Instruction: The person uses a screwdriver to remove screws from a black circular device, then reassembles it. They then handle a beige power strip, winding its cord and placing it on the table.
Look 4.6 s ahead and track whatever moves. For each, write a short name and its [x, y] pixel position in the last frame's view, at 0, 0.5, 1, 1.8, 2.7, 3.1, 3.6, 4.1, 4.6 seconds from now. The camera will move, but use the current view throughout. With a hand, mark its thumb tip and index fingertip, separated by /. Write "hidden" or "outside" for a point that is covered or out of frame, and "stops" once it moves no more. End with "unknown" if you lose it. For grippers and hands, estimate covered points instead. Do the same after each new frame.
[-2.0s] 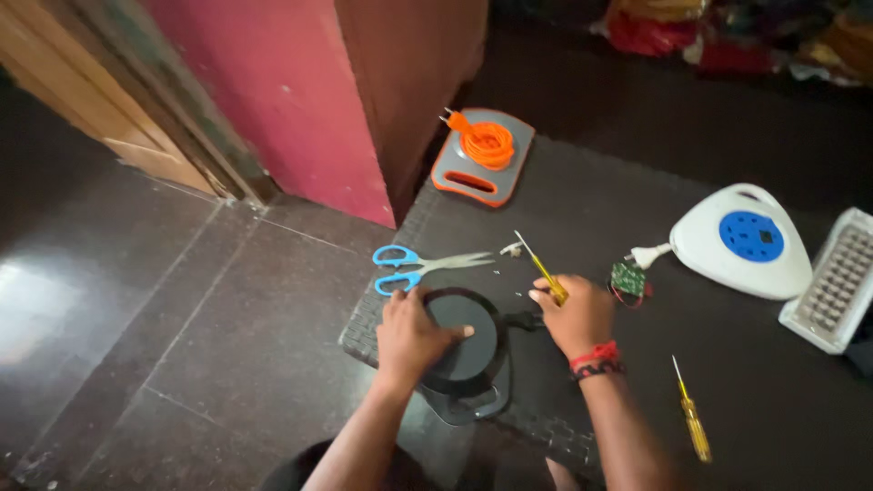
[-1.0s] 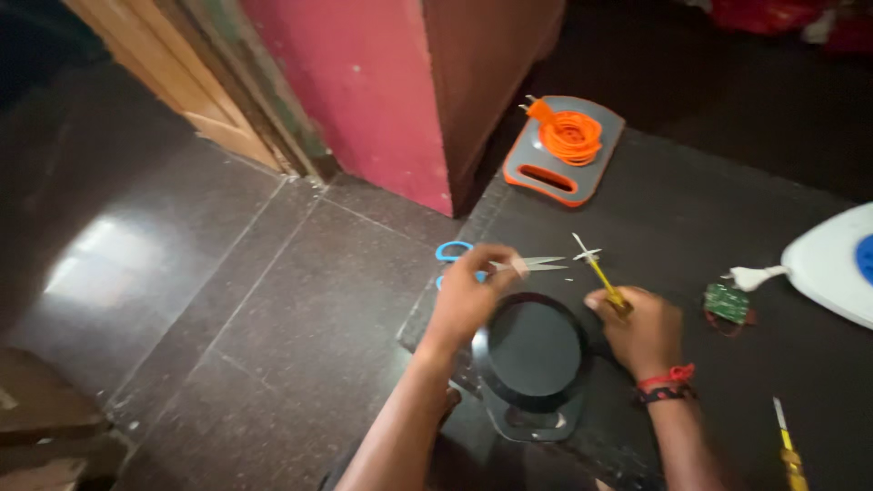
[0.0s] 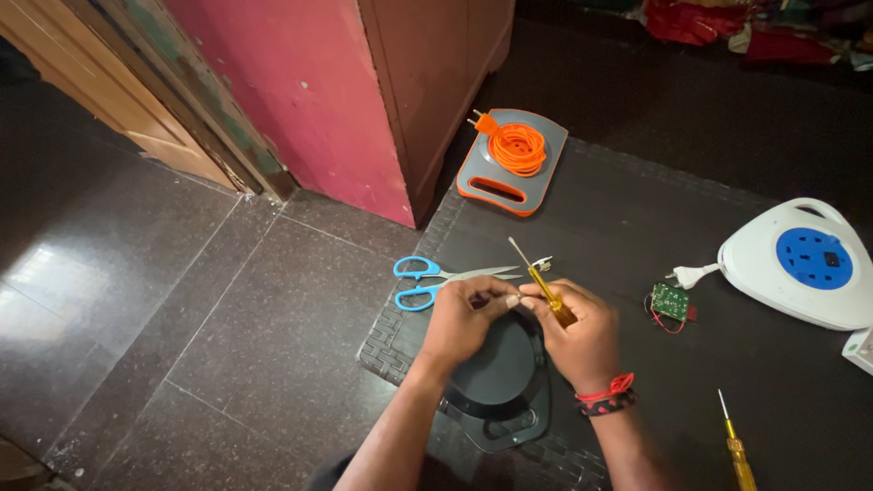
round beige and black extension reel: [494, 368] [492, 365] [492, 372] [480, 369] [557, 383] [582, 391] [579, 398] [598, 386] [593, 393]
long yellow screwdriver: [540, 281] [543, 276] [664, 257] [639, 267] [649, 329] [688, 295] [733, 289] [699, 279] [677, 278]
left hand: [515, 301]/[515, 294] [511, 318]/[489, 289] [512, 349]/[502, 306] [485, 334]/[469, 311] [548, 368]/[543, 331] [569, 381]/[574, 340] [553, 374]/[560, 340] [560, 357]/[563, 332] [568, 342]/[572, 342]
right hand: [525, 299]/[528, 286] [530, 293]/[533, 290] [631, 271]/[628, 273] [613, 283]/[608, 283] [608, 345]/[598, 346] [646, 302]/[639, 303] [694, 295]/[685, 292] [669, 298]/[657, 297] [651, 299]/[641, 302]

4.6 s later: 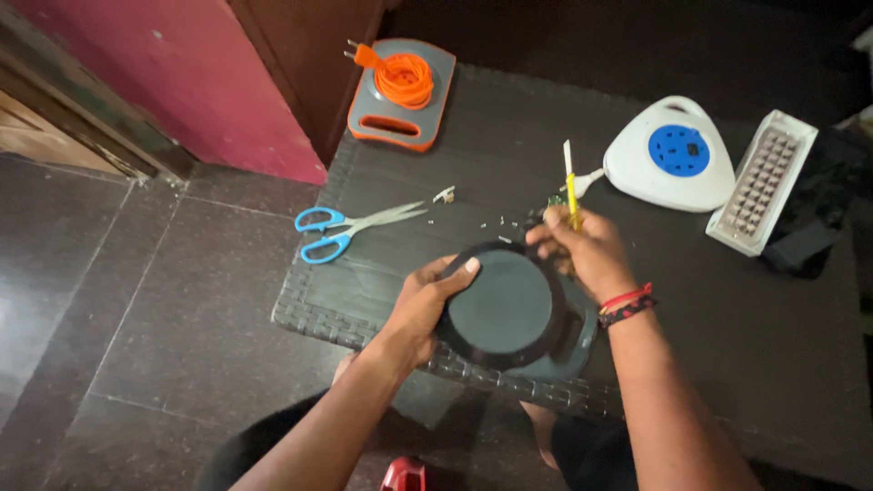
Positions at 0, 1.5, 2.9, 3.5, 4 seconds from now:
round beige and black extension reel: [507, 308] [478, 296] [459, 311] stops
long yellow screwdriver: [572, 191] [532, 184] [495, 199] [478, 219] [477, 220]
left hand: [473, 263]/[482, 265] [450, 242]/[456, 235] [450, 262]/[458, 253] [394, 216]/[454, 239] [416, 249]/[455, 244]
right hand: [551, 215]/[544, 219] [523, 202]/[523, 194] [484, 227]/[482, 229] [471, 243]/[473, 241] [470, 245]/[472, 243]

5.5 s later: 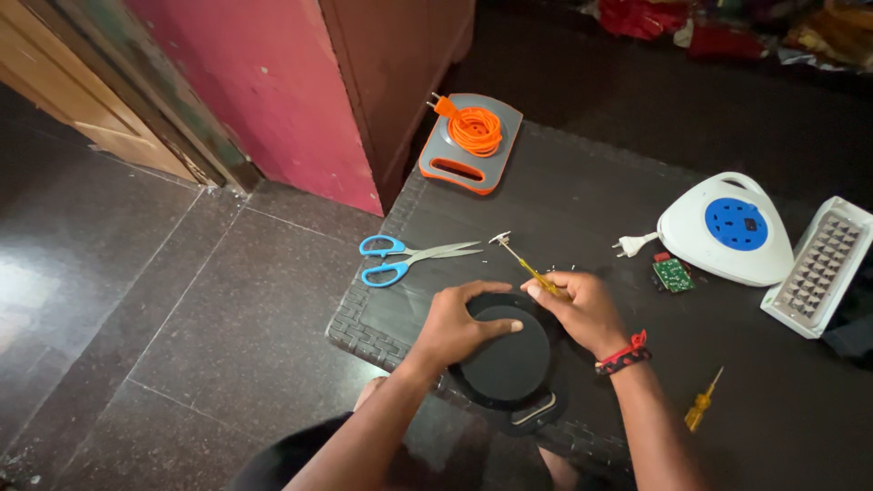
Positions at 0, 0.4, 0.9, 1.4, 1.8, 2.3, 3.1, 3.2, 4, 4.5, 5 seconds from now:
round beige and black extension reel: [505, 359] [505, 375] [531, 391] [531, 392] [543, 400] [543, 399] [538, 400] stops
long yellow screwdriver: [531, 269] [527, 296] [619, 317] [565, 313] [606, 319] [588, 323] [566, 321] stops
left hand: [518, 326]/[508, 287] [521, 338]/[512, 308] [520, 354]/[508, 328] [522, 365]/[508, 339] [538, 368]/[531, 342] [540, 368]/[533, 344] [539, 366]/[530, 342] [540, 366]/[530, 340] [535, 358]/[521, 339] stops
right hand: [533, 289]/[525, 286] [544, 309]/[531, 290] [617, 338]/[621, 332] [566, 319]/[564, 297] [610, 303]/[597, 297] [577, 310]/[578, 291] [535, 310]/[572, 269] [531, 311]/[588, 256] [565, 301]/[571, 267] [552, 304]/[588, 299] [554, 312]/[560, 282]

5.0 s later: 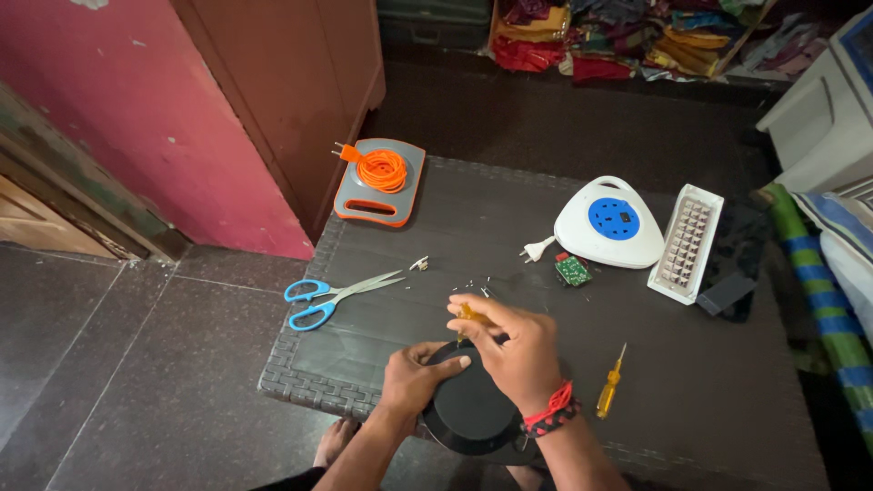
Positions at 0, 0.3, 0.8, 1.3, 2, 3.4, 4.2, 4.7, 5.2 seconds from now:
long yellow screwdriver: [465, 322] [475, 320] [469, 319] [465, 320] [465, 327] [474, 320] [485, 320] [471, 322] [467, 320]
right hand: [458, 318]/[458, 291] [461, 312]/[471, 282] [462, 313]/[471, 295] [470, 314]/[455, 287] [471, 314]/[447, 281] [454, 309]/[484, 309] [485, 307]/[477, 272] [479, 312]/[456, 276] [473, 311]/[454, 277]

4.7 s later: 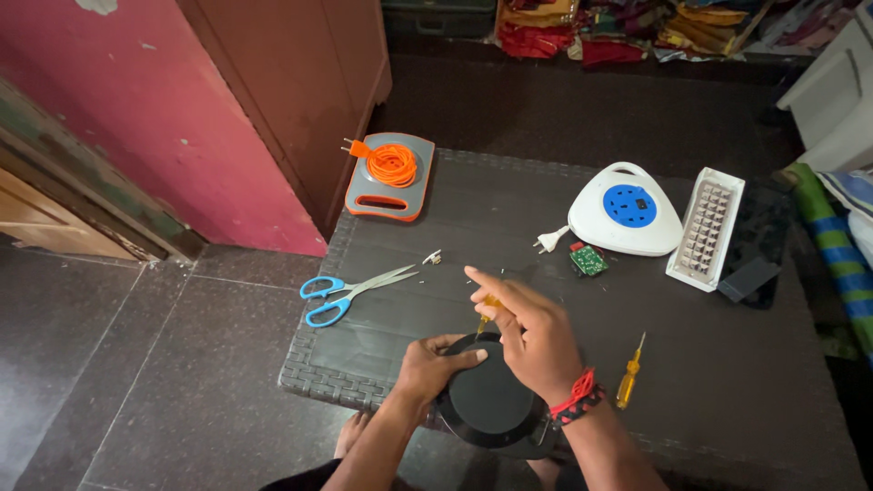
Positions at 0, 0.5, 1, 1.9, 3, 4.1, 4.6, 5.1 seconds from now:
round beige and black extension reel: [491, 391] [492, 394] [492, 392] [493, 392] [459, 344] [434, 373] [359, 418] [455, 480]
long yellow screwdriver: [487, 312] [481, 311] [484, 305] [540, 300] [604, 328] stops
left hand: [483, 356]/[480, 345] [484, 358]/[479, 345] [483, 355]/[481, 348] [480, 356]/[480, 342] [457, 328]/[488, 321] [376, 345]/[406, 325] [291, 411]/[335, 378] [399, 441]/[425, 409]
right hand: [495, 301]/[471, 266] [489, 301]/[469, 267] [470, 303]/[482, 290] [556, 261]/[569, 275] [493, 287]/[477, 280] [635, 313]/[599, 327] [864, 355]/[814, 390] [512, 414]/[534, 441]

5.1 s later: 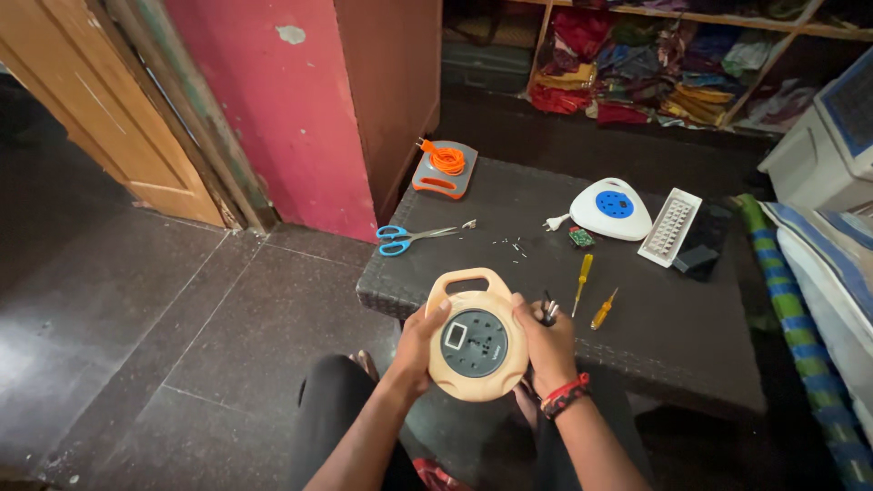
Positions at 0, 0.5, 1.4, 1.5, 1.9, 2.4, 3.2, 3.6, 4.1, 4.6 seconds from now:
round beige and black extension reel: [476, 338] [461, 304] [462, 303] [455, 306] [455, 321] [456, 288] [404, 270] [382, 267] [425, 282] [433, 282]
left hand: [446, 304]/[461, 298] [427, 279]/[445, 276] [429, 275]/[446, 269] [424, 278]/[440, 272] [427, 281]/[447, 285] [406, 283]/[443, 281] [354, 287]/[379, 266] [323, 274]/[348, 256] [380, 279]/[397, 275] [383, 275]/[402, 272]
right hand: [516, 300]/[528, 320] [604, 239]/[610, 269] [634, 280]/[610, 293] [688, 296]/[654, 301] [537, 302]/[529, 308] [493, 312]/[493, 327] [497, 300]/[499, 319] [636, 286]/[620, 297] [457, 315]/[472, 320] [471, 320]/[473, 312]

